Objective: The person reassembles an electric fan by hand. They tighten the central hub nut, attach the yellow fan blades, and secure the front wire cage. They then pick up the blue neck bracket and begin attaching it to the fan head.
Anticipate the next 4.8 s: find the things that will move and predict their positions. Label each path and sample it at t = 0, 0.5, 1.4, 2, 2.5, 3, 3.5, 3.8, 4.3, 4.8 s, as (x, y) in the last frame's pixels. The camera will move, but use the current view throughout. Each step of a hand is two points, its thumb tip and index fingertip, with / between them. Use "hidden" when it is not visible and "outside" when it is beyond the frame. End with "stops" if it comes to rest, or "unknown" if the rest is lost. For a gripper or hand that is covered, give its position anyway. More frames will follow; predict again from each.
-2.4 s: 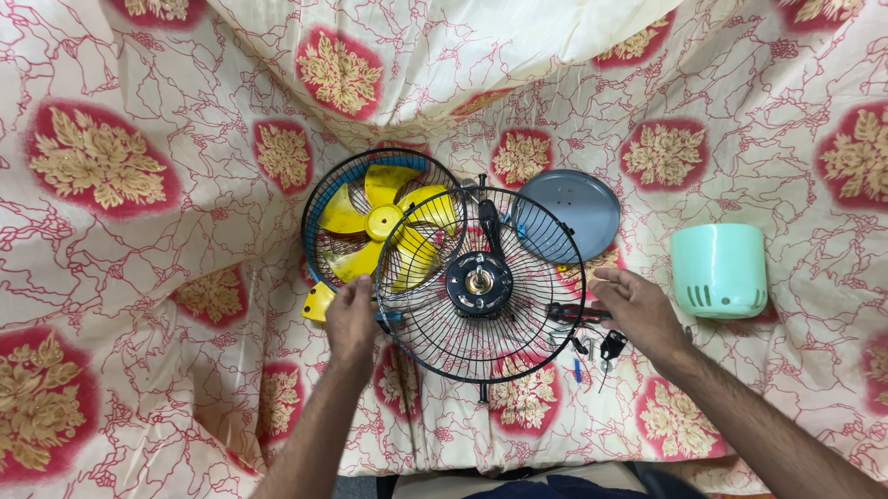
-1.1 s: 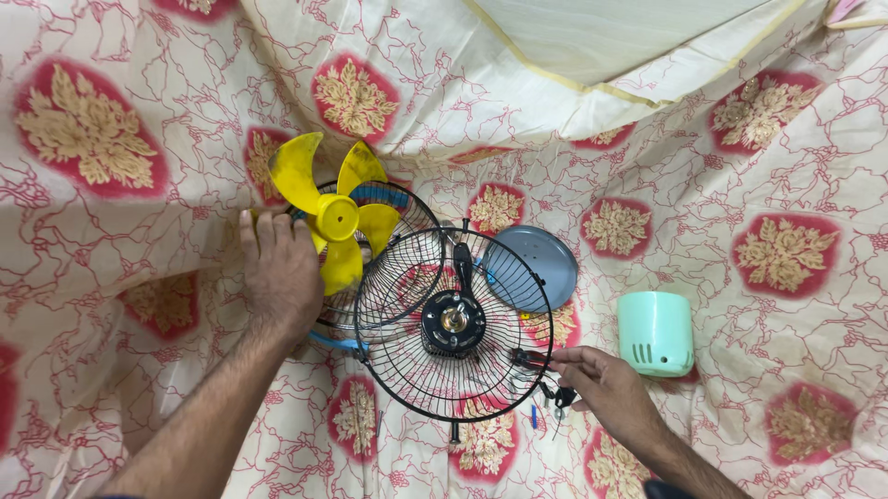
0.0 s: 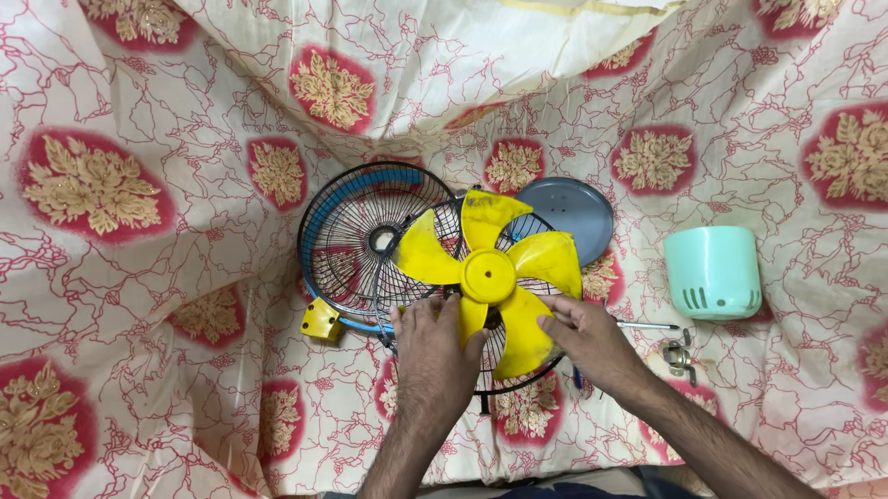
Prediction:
left hand: (486, 336)/(452, 295) (463, 342)/(447, 291) (452, 330)/(444, 280) (477, 317)/(461, 279) (478, 316)/(460, 282) (476, 288)/(474, 279) (484, 288)/(483, 287) (478, 293)/(477, 282) (479, 299)/(472, 286) (480, 289)/(474, 282)
right hand: (541, 318)/(533, 301) (525, 312)/(528, 272) (494, 312)/(509, 253) (501, 326)/(516, 291) (510, 349)/(513, 337) (519, 326)/(517, 309) (489, 345)/(489, 335) (500, 313)/(509, 262) (489, 320)/(499, 268) (499, 316)/(485, 260)

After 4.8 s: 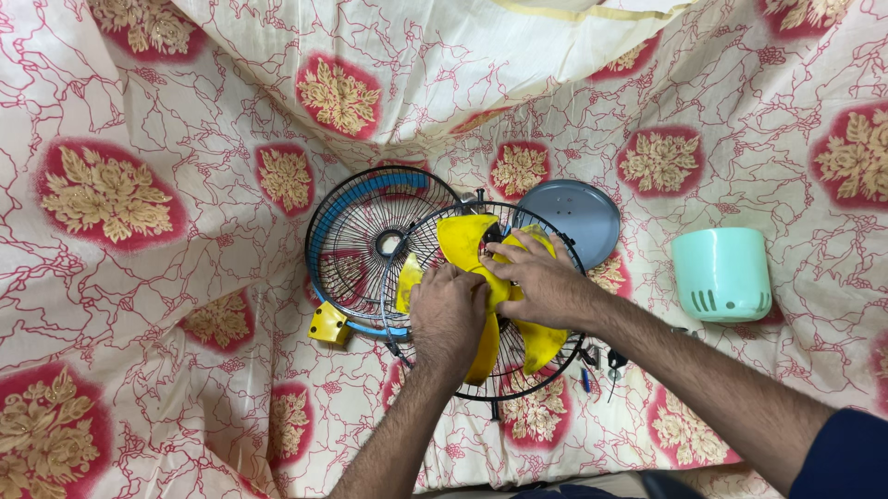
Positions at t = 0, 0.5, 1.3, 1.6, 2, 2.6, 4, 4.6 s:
left hand: (485, 289)/(478, 282) (486, 292)/(478, 283) (490, 292)/(477, 293) (488, 290)/(477, 293) (484, 299)/(478, 290) (486, 305)/(477, 296) (413, 335)/(367, 318) (392, 325)/(410, 337)
right hand: (503, 315)/(488, 261) (511, 306)/(477, 256) (496, 319)/(512, 266) (502, 315)/(503, 263) (494, 320)/(494, 266) (494, 322)/(488, 270) (617, 311)/(621, 296) (597, 311)/(580, 325)

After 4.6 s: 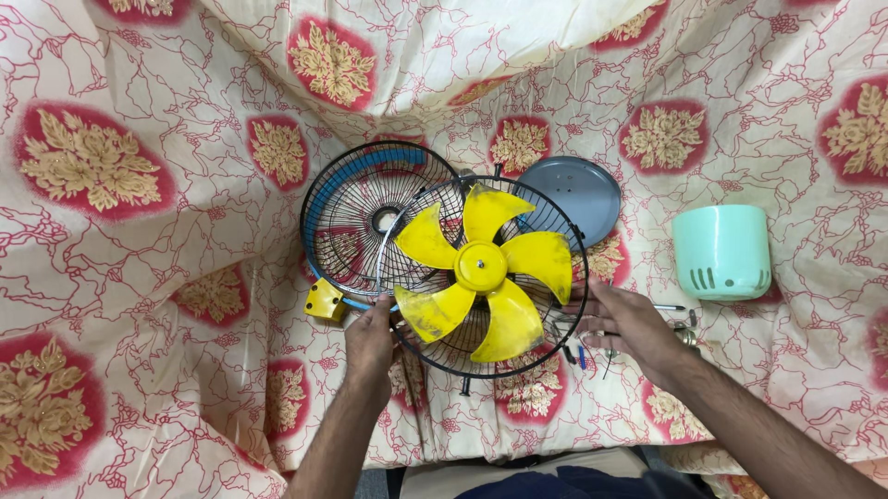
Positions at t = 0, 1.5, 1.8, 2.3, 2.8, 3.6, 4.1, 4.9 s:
yellow five-blade fan propeller: (480, 266) (480, 268) (485, 267) (479, 264) (478, 265) (460, 236) (401, 188) (358, 193)
black wire fan cage with motor: (481, 276) (479, 276) (484, 275) (479, 274) (480, 275) (462, 251) (400, 204) (361, 208)
left hand: (385, 298)/(404, 310) (371, 286)/(394, 292) (353, 293)/(373, 301) (345, 308)/(308, 295) (375, 302)/(392, 309) (379, 287)/(395, 286) (325, 234)/(353, 234) (286, 279)/(294, 274)
right hand: (593, 286)/(575, 300) (576, 300)/(563, 314) (574, 310)/(564, 320) (567, 317)/(562, 329) (556, 329)/(555, 324) (553, 301)/(547, 300) (490, 247)/(487, 246) (436, 233)/(435, 236)

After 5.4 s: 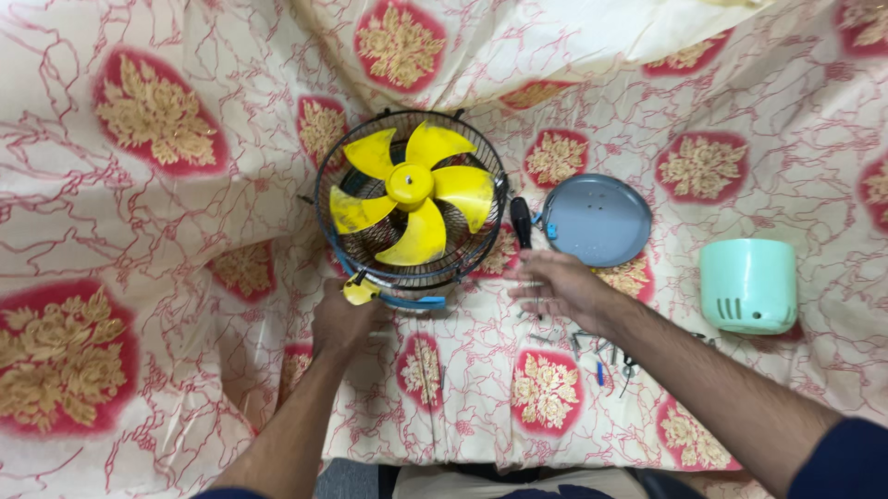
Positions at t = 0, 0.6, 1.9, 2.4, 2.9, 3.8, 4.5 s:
blue curved bracket with yellow block: (361, 291) (373, 271) (372, 133) (552, 185) (607, 217) (703, 221) (625, 194)
left hand: (382, 302)/(349, 284) (383, 287)/(349, 259) (386, 150)/(344, 122) (550, 209)/(512, 149) (549, 241)/(519, 199) (667, 224)/(642, 189) (528, 183)/(551, 166)
right hand: (526, 259)/(518, 257) (566, 302)/(555, 295) (555, 303)/(543, 296) (532, 177)/(529, 161) (588, 191)/(580, 196) (697, 177)/(625, 184) (609, 277)/(596, 260)

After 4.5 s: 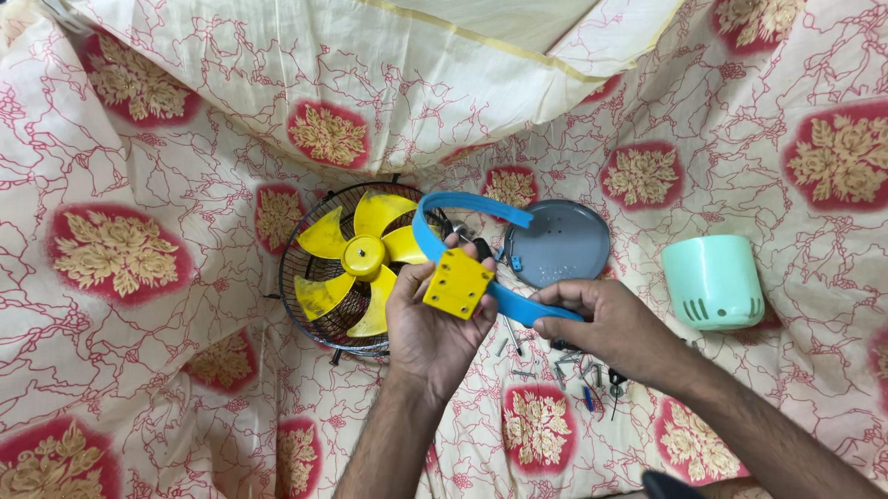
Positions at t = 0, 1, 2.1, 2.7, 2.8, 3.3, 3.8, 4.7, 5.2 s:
blue curved bracket with yellow block: (458, 284) (497, 343) (483, 359) (487, 364) (488, 364) (495, 360) (500, 344) stops
left hand: (430, 259)/(452, 236) (504, 364)/(482, 319) (491, 377)/(469, 333) (495, 382)/(473, 339) (496, 381)/(474, 339) (505, 376)/(481, 334) (510, 359)/(490, 318) (510, 355)/(491, 317) (505, 354)/(485, 317)
right hand: (532, 325)/(525, 307) (560, 368)/(558, 352) (501, 266)/(507, 255) (507, 280)/(511, 272) (509, 280)/(514, 271) (545, 271)/(562, 263) (531, 256)/(525, 240) (534, 232)/(539, 221) (522, 246)/(528, 240)

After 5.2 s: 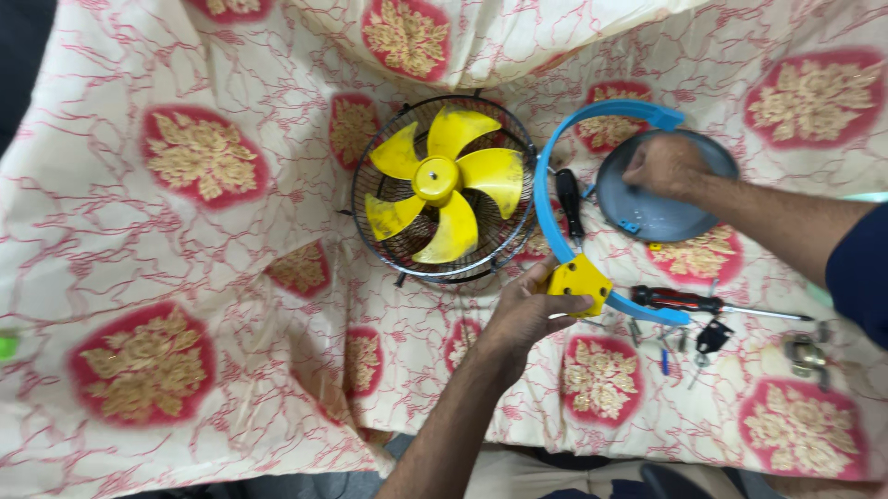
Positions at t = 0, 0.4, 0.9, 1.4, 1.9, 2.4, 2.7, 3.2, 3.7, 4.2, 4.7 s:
blue curved bracket with yellow block: (580, 284) (580, 285) (571, 285) (558, 281) (568, 275) (580, 264) (587, 250) (598, 296) (570, 261) (551, 239) (585, 292)
small metal screw: hidden hidden (627, 237) (588, 279) (581, 262) hidden hidden hidden hidden hidden hidden
left hand: (590, 303)/(571, 259) (588, 302)/(574, 253) (572, 301)/(556, 258) (554, 302)/(546, 253) (569, 298)/(557, 242) (595, 289)/(577, 233) (604, 279)/(575, 223) (575, 335)/(599, 312) (574, 291)/(557, 254) (525, 242)/(531, 236) (563, 281)/(577, 292)
right hand: (626, 180)/(635, 173) (630, 264)/(629, 259) (640, 236)/(636, 235) (607, 281)/(608, 265) (598, 275)/(602, 262) (615, 251)/(617, 246) (645, 246)/(627, 246) (634, 321)/(619, 318) (622, 297)/(605, 280) (587, 273)/(604, 231) (606, 339)/(606, 343)

